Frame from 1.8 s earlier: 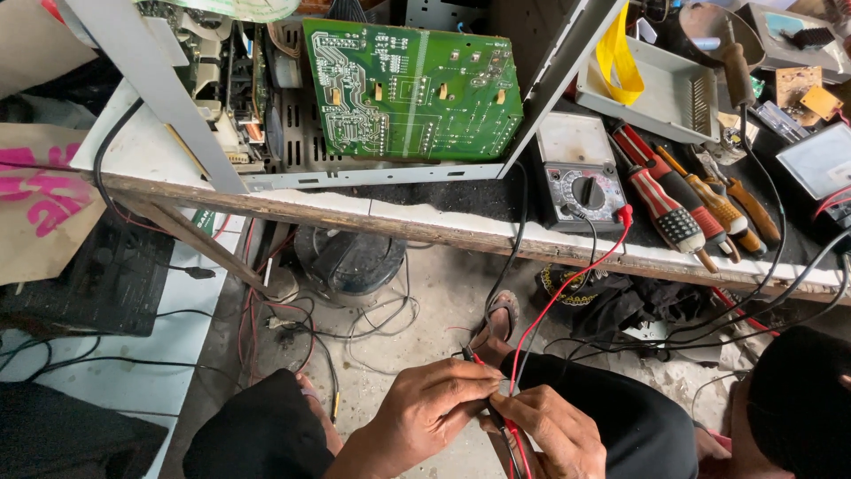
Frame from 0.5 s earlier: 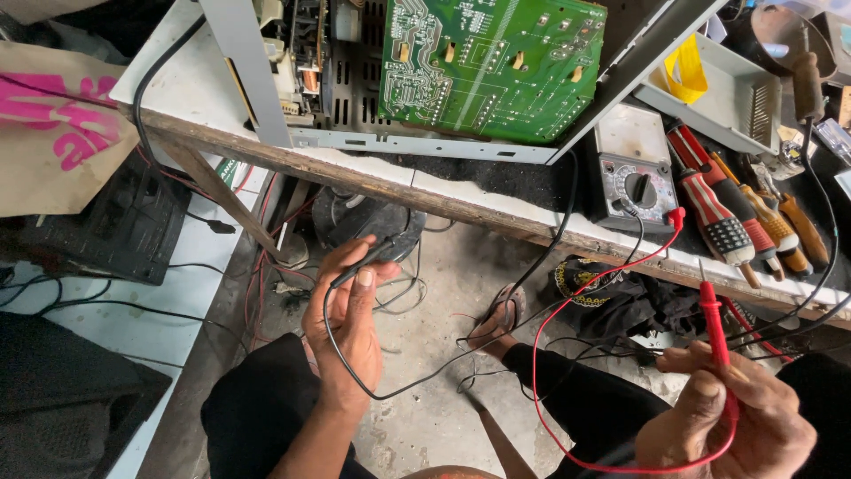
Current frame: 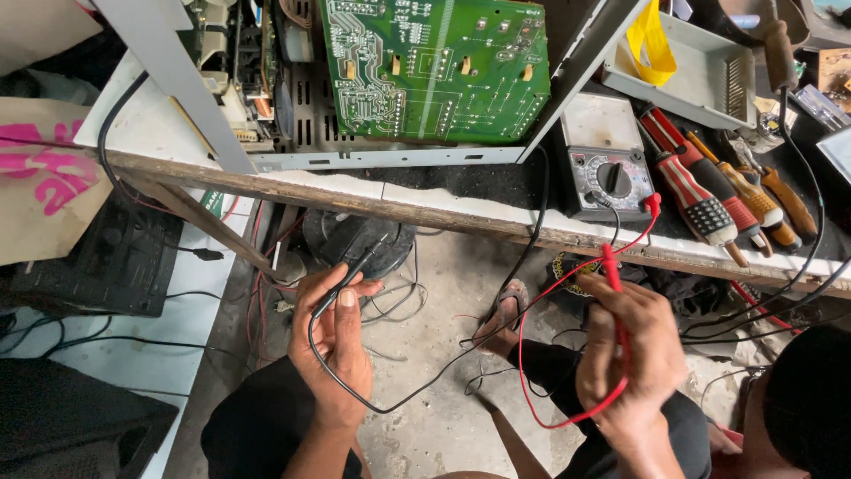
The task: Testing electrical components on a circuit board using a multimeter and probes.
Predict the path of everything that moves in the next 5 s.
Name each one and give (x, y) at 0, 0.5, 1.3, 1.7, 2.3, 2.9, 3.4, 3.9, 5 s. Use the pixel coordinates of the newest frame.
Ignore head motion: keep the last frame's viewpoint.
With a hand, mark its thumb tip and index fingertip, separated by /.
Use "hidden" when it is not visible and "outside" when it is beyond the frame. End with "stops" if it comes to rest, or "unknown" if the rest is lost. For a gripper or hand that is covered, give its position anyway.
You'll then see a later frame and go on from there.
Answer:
red multimeter probe: (613, 279) (523, 224) (525, 226) (544, 220) (553, 189) (552, 185) (554, 176) (556, 177) (716, 103)
black multimeter probe: (347, 277) (376, 264) (421, 253) (487, 208) (501, 173) (504, 171) (508, 162) stops
grey analog multimeter with dial: (606, 158) (606, 158) (606, 158) (606, 158) (606, 158) (606, 158) (606, 158) (606, 158) (646, 97)
left hand: (345, 296)/(347, 273) (372, 287)/(370, 269) (414, 279)/(416, 253) (490, 218)/(493, 195) (501, 190)/(503, 168) (508, 189)/(509, 168) (510, 179)/(513, 160) (512, 178)/(518, 157) (509, 182)/(511, 163)
right hand: (604, 307)/(597, 295) (503, 261)/(506, 234) (515, 259)/(510, 235) (526, 244)/(524, 228) (538, 217)/(550, 206) (549, 207)/(555, 195) (551, 206)/(555, 185) (552, 213)/(556, 190) (593, 118)/(700, 90)

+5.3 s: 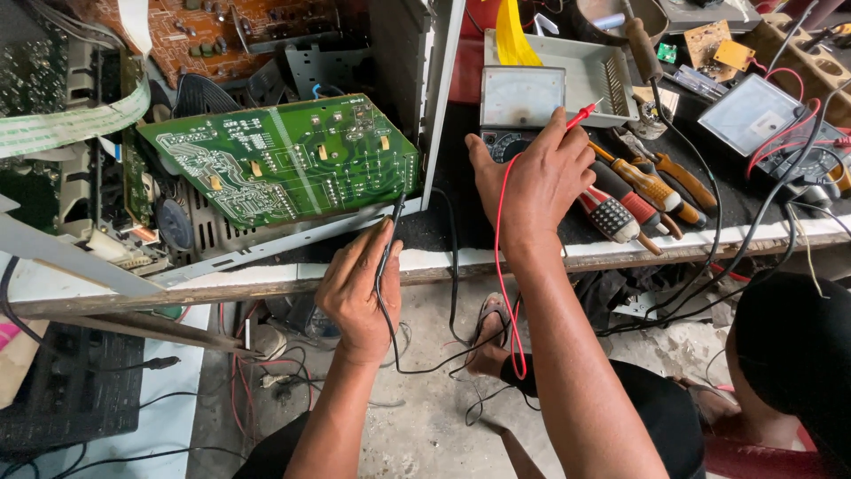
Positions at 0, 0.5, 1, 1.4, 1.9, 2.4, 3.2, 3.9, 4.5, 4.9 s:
red multimeter probe: (574, 120) (557, 159) (461, 241) (459, 227) (453, 241) (444, 231) (440, 216) (439, 198) stops
black multimeter probe: (394, 224) (389, 224) (388, 228) (389, 224) (384, 236) (373, 234) (384, 224) (391, 221) stops
left hand: (398, 243)/(394, 226) (395, 245)/(390, 227) (394, 244)/(391, 225) (394, 242)/(392, 226) (389, 245)/(387, 230) (378, 246)/(372, 227) (388, 239)/(386, 221) (393, 239)/(392, 222) stops
right hand: (472, 150)/(562, 113) (528, 200)/(522, 178) (464, 252)/(462, 234) (466, 235)/(464, 223) (456, 247)/(456, 238) (451, 240)/(455, 236) (444, 232)/(443, 215) (448, 227)/(441, 199) stops

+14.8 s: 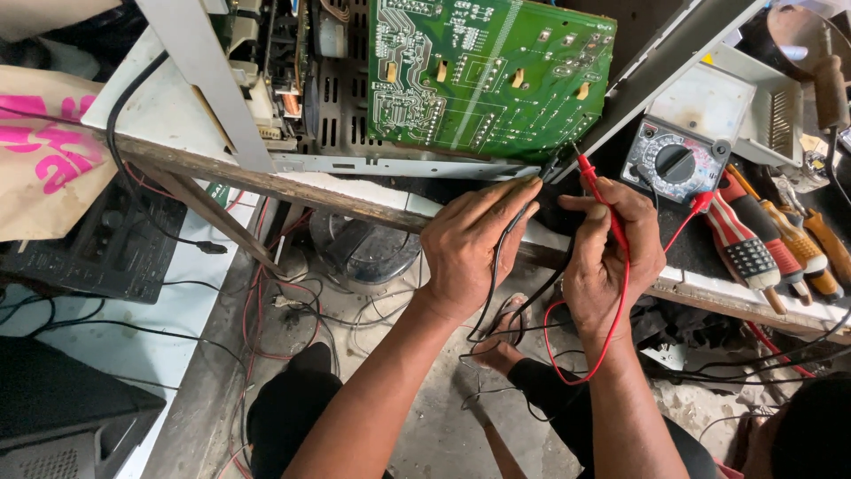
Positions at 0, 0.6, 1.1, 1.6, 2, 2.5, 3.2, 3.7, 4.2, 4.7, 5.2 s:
red multimeter probe: (594, 185) (597, 186) (602, 185) (595, 155) (597, 151) (591, 151) stops
black multimeter probe: (541, 178) (544, 177) (546, 179) (550, 179) (553, 182) (554, 184) (559, 182) (557, 182) (549, 181) (549, 182) (537, 184)
right hand: (604, 206)/(601, 185) (606, 206)/(603, 186) (612, 213)/(612, 188) (595, 189)/(603, 171) (602, 189)/(604, 166) (599, 188)/(598, 163) (602, 185)/(600, 163) (602, 184)/(603, 161) stops

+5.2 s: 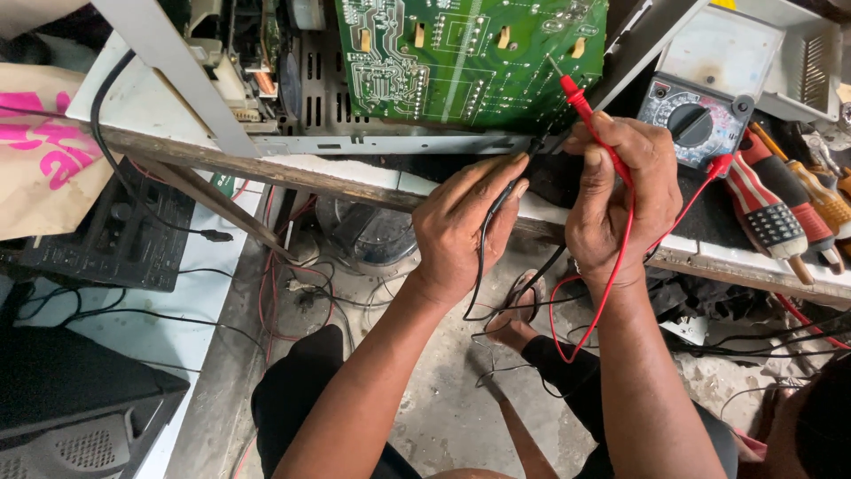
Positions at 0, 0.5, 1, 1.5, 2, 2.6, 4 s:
red multimeter probe: (585, 109) (576, 112) (566, 117) (571, 118) (579, 113) (587, 111) (588, 111)
black multimeter probe: (527, 156) (479, 175) (427, 157) (417, 153) (433, 148) (445, 144) (504, 167)
left hand: (525, 180)/(529, 160) (478, 202)/(475, 179) (432, 184)/(424, 158) (425, 179)/(413, 155) (430, 174)/(427, 148) (438, 170)/(438, 145) (498, 188)/(498, 166)
right hand: (596, 150)/(597, 119) (590, 151)/(590, 129) (579, 157)/(582, 134) (583, 156)/(589, 132) (596, 152)/(595, 129) (599, 153)/(595, 124) (596, 150)/(592, 122)

